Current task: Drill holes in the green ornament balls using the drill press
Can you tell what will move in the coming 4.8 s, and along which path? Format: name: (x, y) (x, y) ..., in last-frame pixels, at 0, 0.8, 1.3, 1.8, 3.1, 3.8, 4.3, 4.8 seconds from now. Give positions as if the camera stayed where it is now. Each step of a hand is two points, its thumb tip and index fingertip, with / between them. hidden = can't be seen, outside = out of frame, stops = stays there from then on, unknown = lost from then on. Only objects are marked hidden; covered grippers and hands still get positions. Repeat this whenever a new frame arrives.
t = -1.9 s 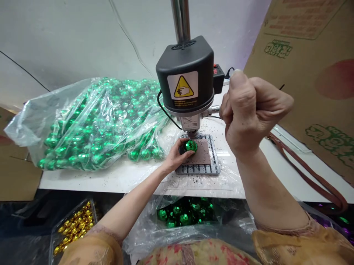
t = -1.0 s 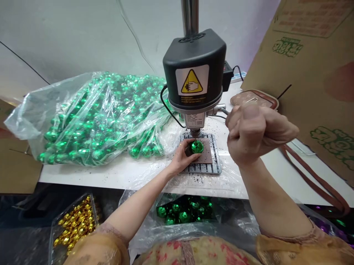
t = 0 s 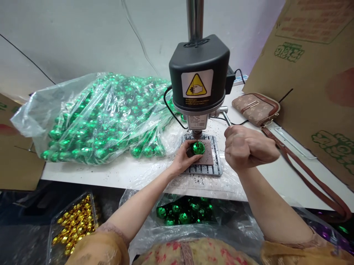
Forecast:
drill press feed lever with red knob: (227, 120) (225, 112) (222, 109) (222, 105) (227, 109) (226, 112) (228, 115) (228, 117)
green ornament ball: hidden hidden hidden (179, 114) (197, 146) stops
left hand: (203, 154)/(197, 141) (173, 230)/(176, 221) (172, 134)/(176, 134) (189, 112)/(187, 108) (200, 153)/(195, 140) (203, 155)/(196, 142) stops
right hand: (228, 134)/(243, 155) (256, 63)/(246, 107) (247, 71)/(239, 113) (248, 71)/(239, 114) (250, 73)/(241, 116) (251, 101)/(239, 136) (240, 116)/(238, 144) (234, 128)/(242, 149)

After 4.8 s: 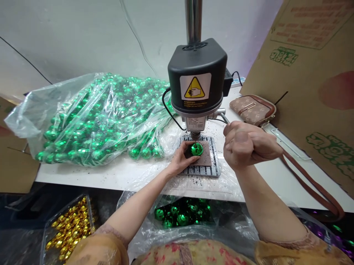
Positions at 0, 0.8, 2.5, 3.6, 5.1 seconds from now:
drill press feed lever with red knob: (226, 120) (223, 114) (221, 109) (225, 113) (226, 114)
green ornament ball: (196, 150) (184, 213) hidden hidden hidden
green ornament ball: hidden hidden (172, 125) (189, 144) (196, 149)
left hand: (201, 156)/(195, 143) (189, 219)/(192, 203) (175, 123)/(175, 123) (194, 150)/(187, 138) (201, 156)/(195, 143)
right hand: (232, 130)/(240, 151) (247, 66)/(240, 108) (246, 80)/(235, 120) (250, 70)/(239, 117) (250, 100)/(237, 135)

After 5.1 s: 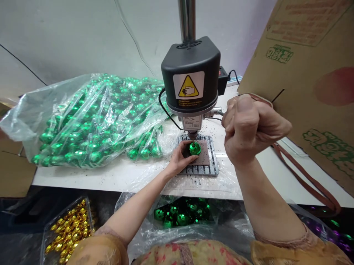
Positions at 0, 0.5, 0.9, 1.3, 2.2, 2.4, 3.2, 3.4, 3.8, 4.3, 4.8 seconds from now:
green ornament ball: hidden hidden hidden hidden hidden hidden hidden hidden (159, 133) (170, 140) (188, 146)
left hand: (199, 156)/(193, 142) (199, 156)/(193, 143) (200, 157)/(193, 143) (200, 156)/(193, 143) (168, 137)/(175, 135) unknown
right hand: (243, 99)/(233, 135) (235, 120)/(233, 145) (227, 129)/(237, 151) (232, 106)/(234, 139) (240, 71)/(232, 112) (240, 73)/(231, 113) (240, 75)/(232, 115) (240, 76)/(232, 115) (240, 79)/(232, 117) (242, 73)/(232, 115) (241, 72)/(233, 116)

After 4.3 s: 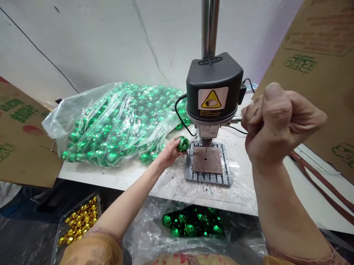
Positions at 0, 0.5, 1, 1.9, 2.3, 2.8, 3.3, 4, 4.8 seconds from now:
green ornament ball: (183, 144) (200, 152) (206, 155) (206, 155) (206, 155) (207, 155) (206, 155) (188, 161) (188, 171)
left hand: (182, 138)/(184, 137) (201, 153)/(199, 144) (211, 161)/(205, 148) (211, 161)/(205, 149) (211, 161)/(205, 148) (211, 161)/(205, 148) (212, 161)/(205, 149) (196, 169)/(188, 158) (195, 180)/(183, 170)
right hand: (266, 87)/(253, 125) (267, 86)/(255, 125) (267, 86)/(255, 124) (255, 128)/(249, 154) (250, 137)/(254, 159) (257, 128)/(252, 153) (256, 121)/(255, 150) (272, 79)/(254, 119) (275, 84)/(254, 122)

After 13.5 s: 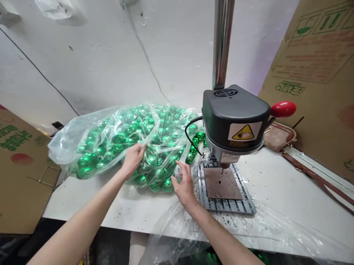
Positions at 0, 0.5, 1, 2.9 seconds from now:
large clear plastic bag of green ornaments: (127, 146) (124, 148) (125, 149) (126, 156)
left hand: (144, 143)/(142, 147) (128, 139)/(117, 136) (168, 166)/(163, 154) (209, 175)/(208, 171)

